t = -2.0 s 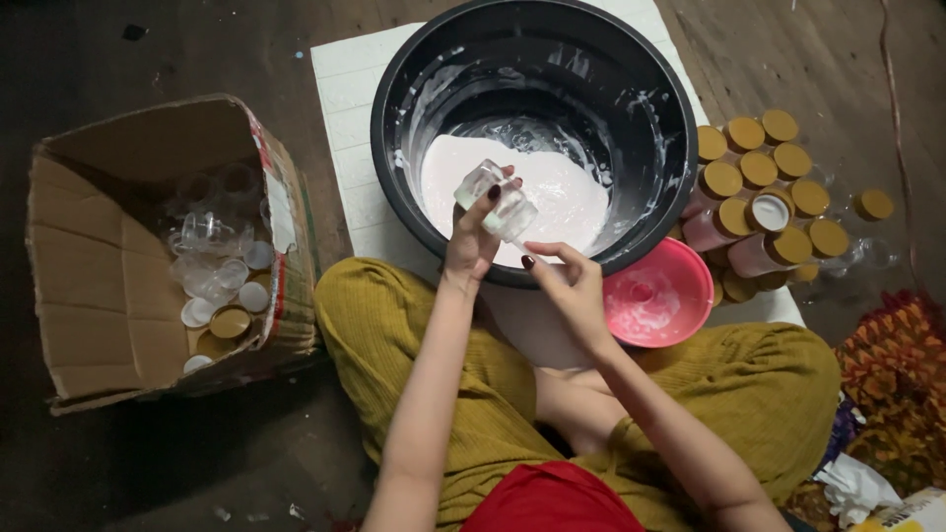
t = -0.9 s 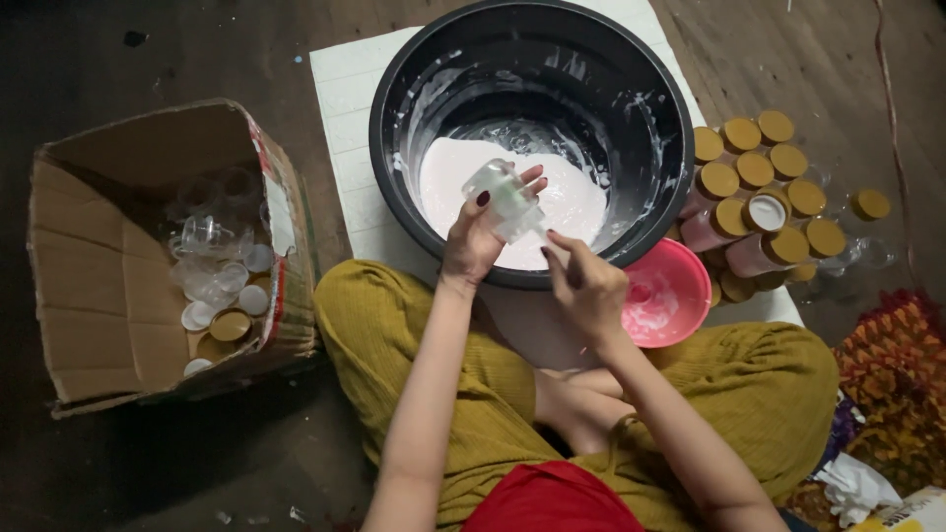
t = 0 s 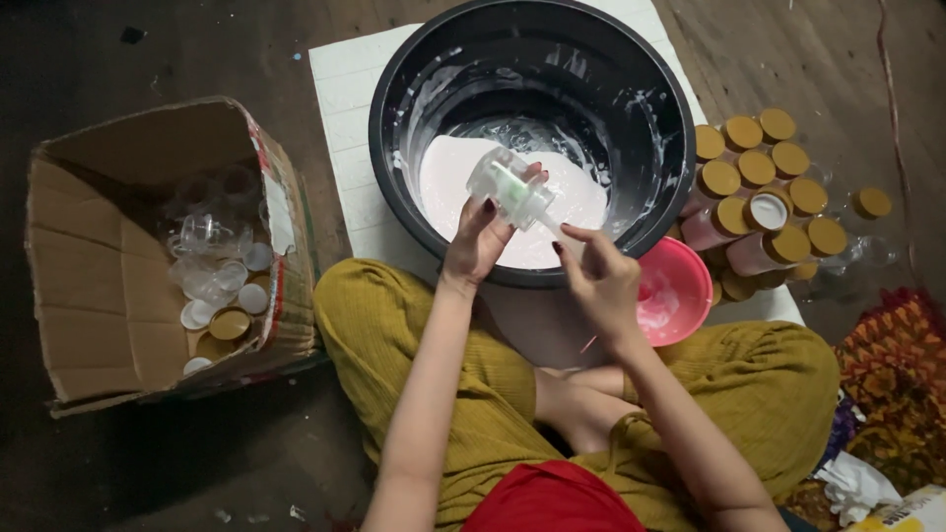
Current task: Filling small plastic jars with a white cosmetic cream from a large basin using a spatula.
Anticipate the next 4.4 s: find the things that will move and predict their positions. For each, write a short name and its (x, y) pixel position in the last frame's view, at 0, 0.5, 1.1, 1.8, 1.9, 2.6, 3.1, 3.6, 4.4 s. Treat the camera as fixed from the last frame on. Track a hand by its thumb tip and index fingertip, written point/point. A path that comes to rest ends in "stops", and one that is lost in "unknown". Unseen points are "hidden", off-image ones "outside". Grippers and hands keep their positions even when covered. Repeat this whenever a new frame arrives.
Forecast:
small clear plastic jar: (510, 188) (507, 200) (500, 204) (521, 190) (511, 197) (513, 198) (495, 205) (503, 193) (508, 205)
green spatula with translucent handle: (551, 225) (533, 236) (532, 245) (561, 223) (553, 227) (546, 233) (534, 241) (532, 231) (538, 244)
left hand: (489, 201)/(509, 158) (493, 197)/(507, 168) (487, 200)/(505, 163) (504, 200)/(505, 168) (492, 192)/(508, 159) (507, 204)/(506, 171) (486, 201)/(496, 167) (495, 200)/(488, 169) (493, 204)/(498, 175)
right hand: (555, 248)/(560, 228) (559, 247)/(553, 250) (536, 264)/(536, 246) (562, 247)/(569, 224) (556, 250)/(561, 229) (576, 245)/(558, 247) (538, 267)/(546, 245) (560, 246)/(548, 252) (563, 252)/(548, 249)

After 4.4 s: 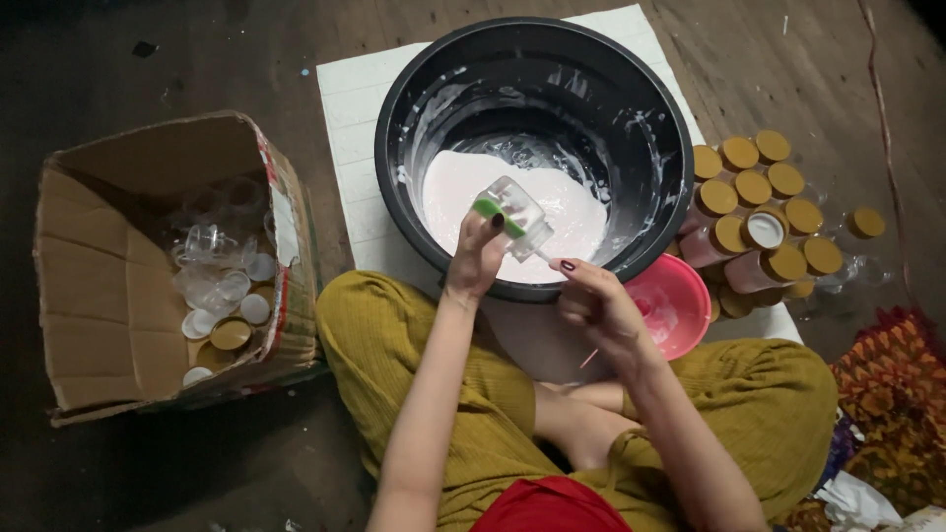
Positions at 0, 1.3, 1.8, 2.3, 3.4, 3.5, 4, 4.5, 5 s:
green spatula with translucent handle: (542, 256) (555, 235) (525, 269) (542, 255) (528, 264) (531, 260) (559, 237) (523, 266) (554, 241)
left hand: (499, 216)/(504, 187) (504, 217)/(504, 173) (482, 212)/(507, 181) (492, 218)/(512, 188) (491, 223)/(506, 178) (493, 227)/(506, 183) (507, 219)/(515, 177) (493, 212)/(505, 186) (512, 216)/(508, 168)
right hand: (567, 265)/(552, 261) (573, 255)/(565, 252) (529, 291)/(532, 271) (564, 266)/(551, 267) (562, 269)/(559, 255) (564, 267)/(556, 255) (578, 248)/(568, 247) (537, 285)/(534, 272) (575, 258)/(558, 254)

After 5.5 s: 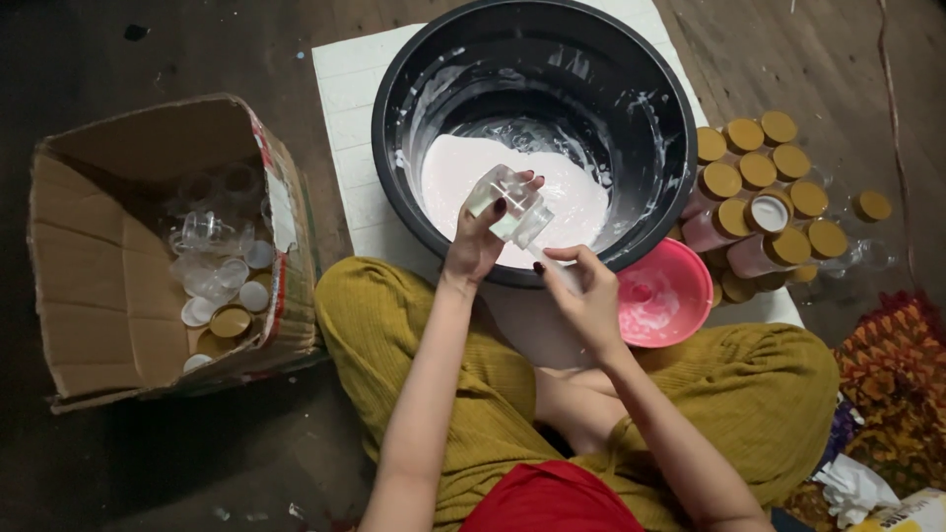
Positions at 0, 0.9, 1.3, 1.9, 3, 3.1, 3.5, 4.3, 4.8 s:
small clear plastic jar: (508, 205) (494, 183) (496, 178) (503, 158) (503, 174) (499, 173) (498, 182) (504, 183) (508, 195)
green spatula with translucent handle: (538, 253) (597, 242) (603, 254) (599, 236) (581, 240) (590, 234) (582, 251) (584, 248) (570, 221)
left hand: (500, 202)/(506, 167) (472, 177)/(479, 156) (471, 172)/(483, 158) (479, 144)/(484, 131) (487, 159)/(478, 132) (479, 161)/(476, 135) (467, 168)/(478, 149) (498, 165)/(482, 144) (492, 165)/(499, 169)
right hand: (543, 273)/(543, 253) (624, 281)/(620, 257) (632, 288)/(619, 267) (648, 278)/(620, 269) (622, 267)/(639, 265) (630, 271)/(643, 268) (622, 298)/(598, 266) (654, 287)/(611, 264) (646, 263)/(600, 244)

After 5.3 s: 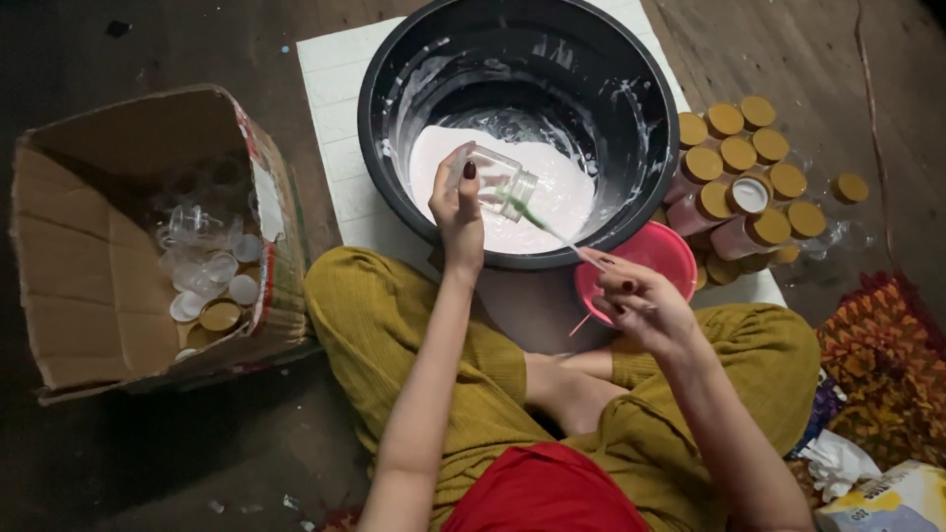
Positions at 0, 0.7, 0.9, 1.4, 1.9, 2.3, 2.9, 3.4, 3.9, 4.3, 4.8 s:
small clear plastic jar: (492, 180) (479, 184) (478, 183) (484, 185) (488, 190) (476, 197) (477, 196) (491, 195) (487, 196) (480, 197) (477, 196)
green spatula with translucent handle: (560, 236) (580, 223) (576, 238) (584, 224) (538, 233) (547, 227) (587, 239) (568, 236) (587, 239) (616, 214) (571, 240)
left hand: (472, 158)/(474, 142) (445, 169)/(452, 155) (443, 167)/(449, 154) (453, 166)/(454, 147) (458, 171)/(461, 148) (437, 173)/(462, 164) (433, 169)/(460, 162) (459, 169)/(467, 153) (453, 171)/(466, 156) (440, 174)/(461, 158) (445, 173)/(461, 163)
right hand: (609, 268)/(583, 246) (621, 270)/(597, 234) (611, 267)/(586, 244) (635, 253)/(616, 232) (587, 265)/(568, 253) (605, 253)/(579, 250) (627, 266)/(604, 247) (627, 259)/(596, 243) (652, 262)/(620, 251) (664, 257)/(643, 231) (653, 263)/(611, 259)

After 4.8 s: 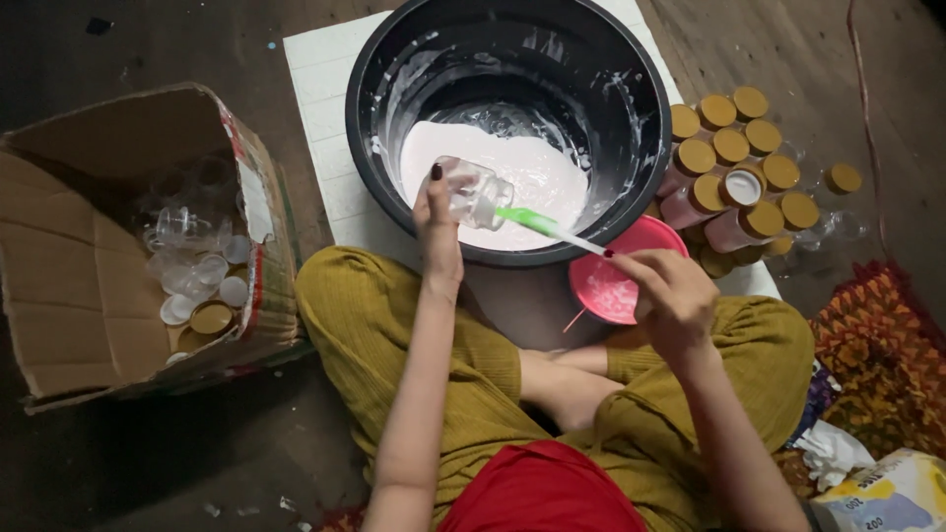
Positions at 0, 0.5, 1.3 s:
small clear plastic jar: (471, 192) (489, 201) (466, 196)
left hand: (438, 168)/(454, 158) (455, 176)/(472, 153) (412, 179)/(456, 153)
right hand: (649, 259)/(607, 255) (621, 270)/(591, 242) (624, 274)/(589, 246)

